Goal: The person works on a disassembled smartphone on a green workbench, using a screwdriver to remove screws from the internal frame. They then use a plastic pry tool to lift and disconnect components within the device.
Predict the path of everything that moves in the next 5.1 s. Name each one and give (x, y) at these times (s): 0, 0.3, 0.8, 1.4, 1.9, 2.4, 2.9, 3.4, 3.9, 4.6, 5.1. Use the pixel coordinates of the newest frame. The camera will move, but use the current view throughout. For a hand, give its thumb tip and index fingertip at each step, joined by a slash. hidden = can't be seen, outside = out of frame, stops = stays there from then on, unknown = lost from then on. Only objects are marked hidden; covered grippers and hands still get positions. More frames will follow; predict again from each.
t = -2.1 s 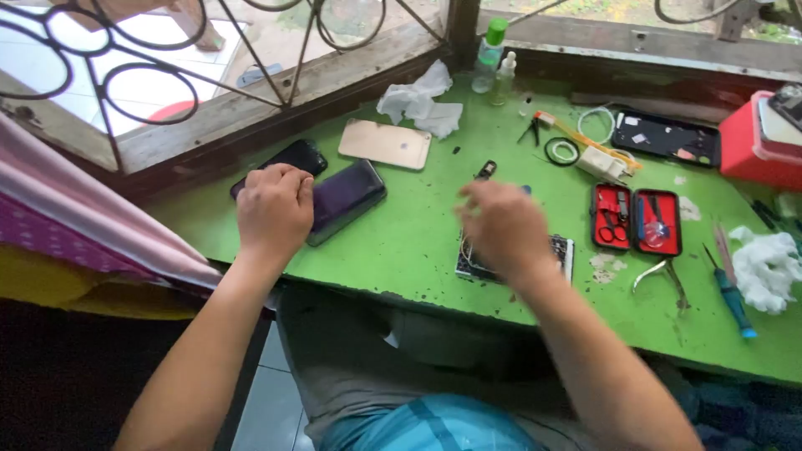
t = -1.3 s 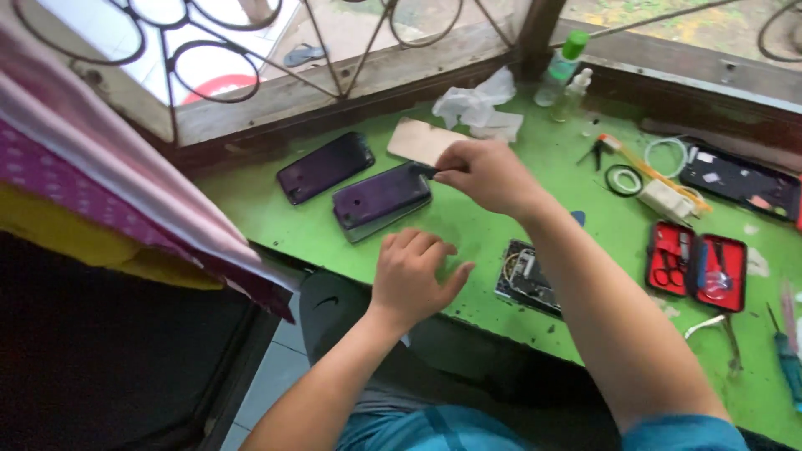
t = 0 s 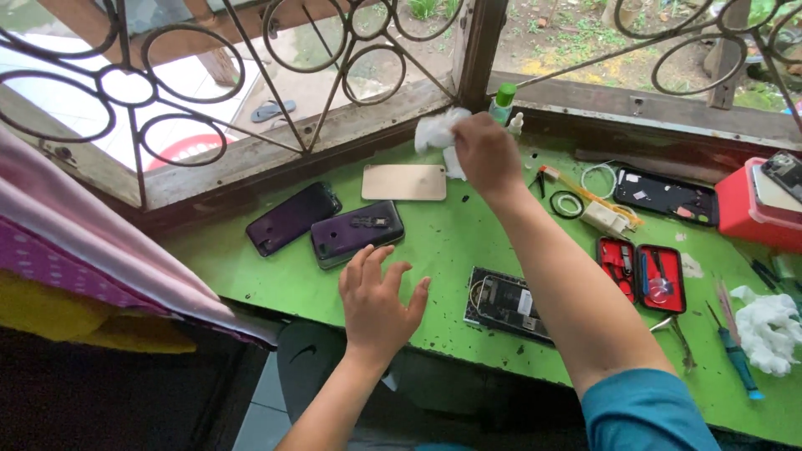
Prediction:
loosely crumpled white tissue: (441, 132) (459, 138) (457, 146) stops
open red-lined manicure case: (642, 274) (642, 274) (642, 274) (642, 274) (646, 270) (699, 270) (709, 226) (588, 163) (601, 163) (610, 167) (584, 169)
small black screwdriver: hidden hidden (536, 254) (527, 236) (521, 224) (506, 212) stops
black tape ring: (566, 204) (566, 204) (566, 204) (566, 204) (566, 204) (566, 204) (566, 204) (566, 204) (566, 204) (570, 217) (573, 228)
white charger plug: (605, 219) (605, 219) (605, 219) (605, 219) (605, 219) (605, 219) (605, 219) (605, 219) (605, 219) (613, 249) (609, 250)
black nail clipper: (538, 183) (538, 183) (538, 183) (538, 183) (538, 183) (538, 183) (538, 183) (538, 183) (538, 183) (530, 215) (531, 215)
left hand: (426, 281)/(407, 271) (428, 280)/(408, 271) (484, 344)/(484, 284) (525, 257)/(529, 256) (517, 215)/(512, 213) (599, 240)/(621, 209) (588, 228)/(594, 193) (545, 149)/(545, 150) (557, 150)/(553, 151) (612, 266)/(610, 230) (553, 244)/(560, 227)
right hand: (457, 137)/(456, 134) (472, 150)/(471, 145) (595, 184)/(599, 182) (716, 330)/(723, 329) (679, 289)/(685, 281) (747, 284)/(743, 278) (758, 237)/(761, 232) (629, 169)/(628, 167) (638, 174)/(636, 172) (648, 177)/(641, 178) (628, 185)/(622, 183)

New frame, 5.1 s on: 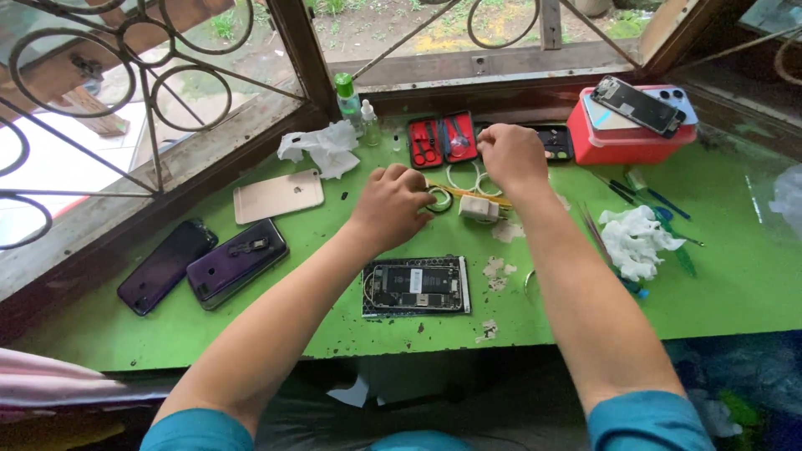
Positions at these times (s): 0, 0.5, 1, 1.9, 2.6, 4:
flat black patterned box: (416, 291) (416, 291) (416, 291) (416, 291) (416, 291) (421, 275)
white tissue wad: (638, 241) (638, 241) (638, 241) (712, 203) (622, 211) (622, 211)
black tape ring: (436, 199) (439, 201) (528, 181) (571, 199) stops
coiled white cable: (462, 175) (477, 178) (566, 171) (569, 183) stops
white charger plug: (479, 209) (479, 209) (483, 210) (490, 212) (511, 204) (511, 204)
orange toothbrush: (472, 193) (472, 193) (472, 193) (527, 210) (494, 192) (494, 192)
left hand: (428, 219)/(429, 201) (429, 211)/(425, 203) (516, 195)/(513, 187) (474, 217)/(500, 204) (656, 388)/(643, 387) (395, 304)/(371, 227)
right hand: (482, 144)/(479, 143) (490, 185)/(493, 180) (566, 189)/(578, 182) (716, 200)/(723, 184) (332, 432)/(312, 365) (439, 301)/(445, 243)

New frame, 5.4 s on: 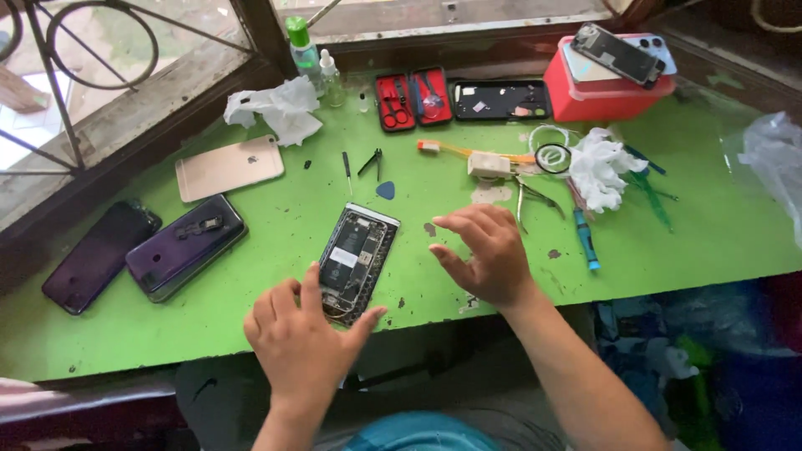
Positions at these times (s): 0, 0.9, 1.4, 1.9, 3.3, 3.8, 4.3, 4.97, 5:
opened smartphone with exposed battery: (352, 259) (367, 261) (387, 261) (391, 244) stops
flat black patterned box: (358, 266) (363, 254) (384, 258) (391, 247) stops
blue-handled screwdriver: (584, 236) (584, 236) (584, 236) (584, 236) (506, 214) (501, 213) (503, 194) (494, 205) (494, 206)
left hand: (380, 311)/(309, 273) (551, 329)/(546, 323) (370, 288)/(362, 236) (366, 287)/(330, 216) (360, 277)/(344, 221) (357, 273)/(342, 223) stops
right hand: (433, 248)/(436, 227) (353, 294)/(356, 248) (401, 316)/(408, 235) (534, 234)/(566, 198) (500, 215)/(530, 184) (475, 228)/(532, 182) (476, 206)/(547, 162) (470, 216)/(520, 184) (469, 216)/(519, 185)

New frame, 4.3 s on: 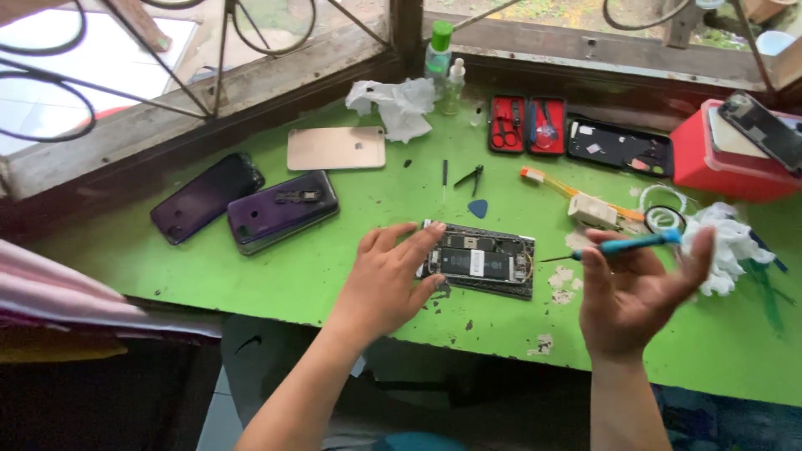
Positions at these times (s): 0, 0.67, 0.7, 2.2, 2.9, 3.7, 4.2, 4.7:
blue-handled screwdriver: (622, 246) (602, 253) (603, 254) (605, 243) (597, 245) (597, 244) (597, 239) (573, 174)
left hand: (445, 278)/(443, 228) (442, 275)/(441, 226) (442, 275)/(441, 227) (441, 270)/(439, 218) (440, 270)/(435, 217) (440, 270)/(435, 217) (443, 269)/(422, 201) (444, 276)/(415, 195)
right hand: (590, 250)/(703, 229) (576, 258)/(648, 241) (575, 258)/(647, 241) (577, 249)/(653, 236) (570, 250)/(637, 237) (570, 250)/(637, 237) (570, 244)/(640, 229) (561, 173)/(600, 151)

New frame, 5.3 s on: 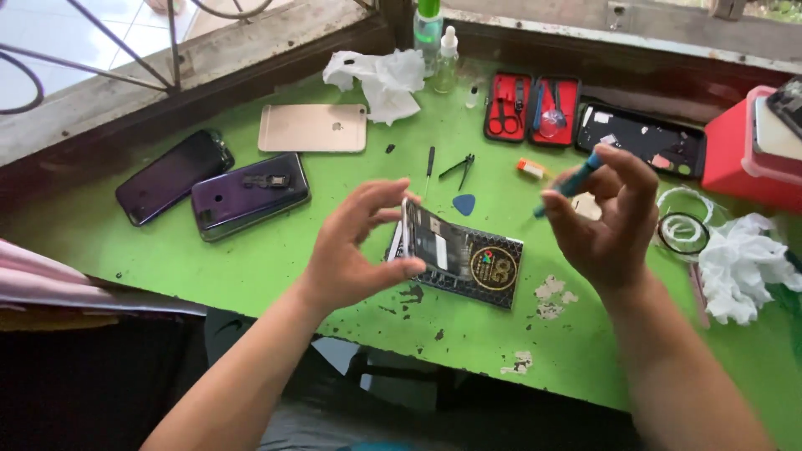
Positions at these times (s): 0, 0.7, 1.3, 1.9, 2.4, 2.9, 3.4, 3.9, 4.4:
opened smartphone with exposed battery: (436, 244) (457, 198) (423, 243) (420, 248) (395, 265) (395, 250) (413, 238) (449, 234) (472, 252)
flat black patterned box: (466, 263) (466, 263) (466, 263) (466, 263) (466, 263) (466, 263) (469, 251) (483, 259) (473, 257)
blue-handled screwdriver: (569, 184) (584, 191) (586, 247) (541, 304) (574, 297) (565, 287) (531, 283) (568, 277) (576, 277)
left hand: (419, 267)/(410, 192) (428, 132)/(476, 126) (392, 183)/(436, 167) (370, 191)/(444, 185) (330, 220)/(397, 206) (322, 211)/(383, 190) (387, 237)/(378, 185) (458, 255)/(441, 195) (447, 268)/(441, 209)
right hand: (548, 194)/(594, 163) (594, 176)/(613, 137) (574, 257)/(659, 239) (555, 306)/(574, 313) (588, 315)/(586, 296) (571, 297)/(575, 280) (495, 298)/(484, 298) (514, 302)/(513, 300) (517, 294)/(524, 295)

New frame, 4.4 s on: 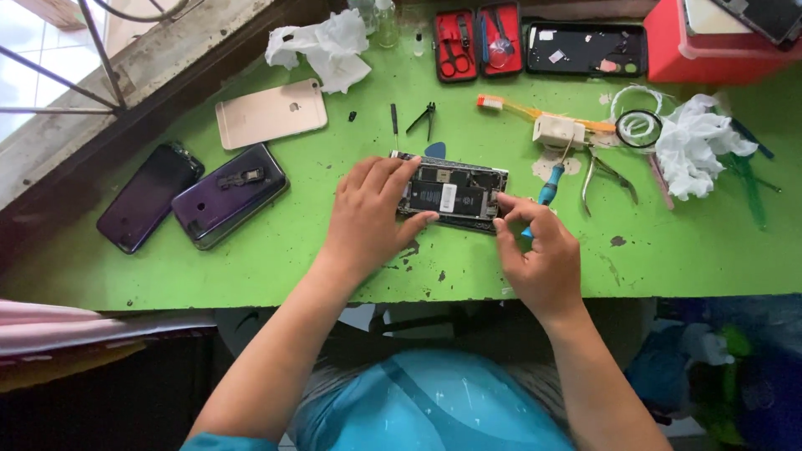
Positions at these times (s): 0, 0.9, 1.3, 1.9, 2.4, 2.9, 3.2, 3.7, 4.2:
opened smartphone with exposed battery: (452, 194) (451, 207) (454, 205) (452, 206) (454, 209) (450, 209) stops
blue-handled screwdriver: (548, 192) (603, 191) (609, 184) (609, 186) (597, 204) (454, 201) (447, 203) (406, 215) (420, 208)
left hand: (433, 215)/(414, 162) (417, 245)/(395, 180) (423, 244)/(400, 189) (419, 242)/(401, 192) (419, 244)/(403, 193) (416, 245)/(402, 196) stops
right hand: (500, 221)/(507, 220) (608, 191)/(612, 184) (596, 181)/(609, 175) (595, 185)/(664, 169) (571, 202)/(652, 197) (433, 219)/(478, 187) (427, 222)/(469, 188) (400, 224)/(405, 206) (422, 217)/(430, 194)

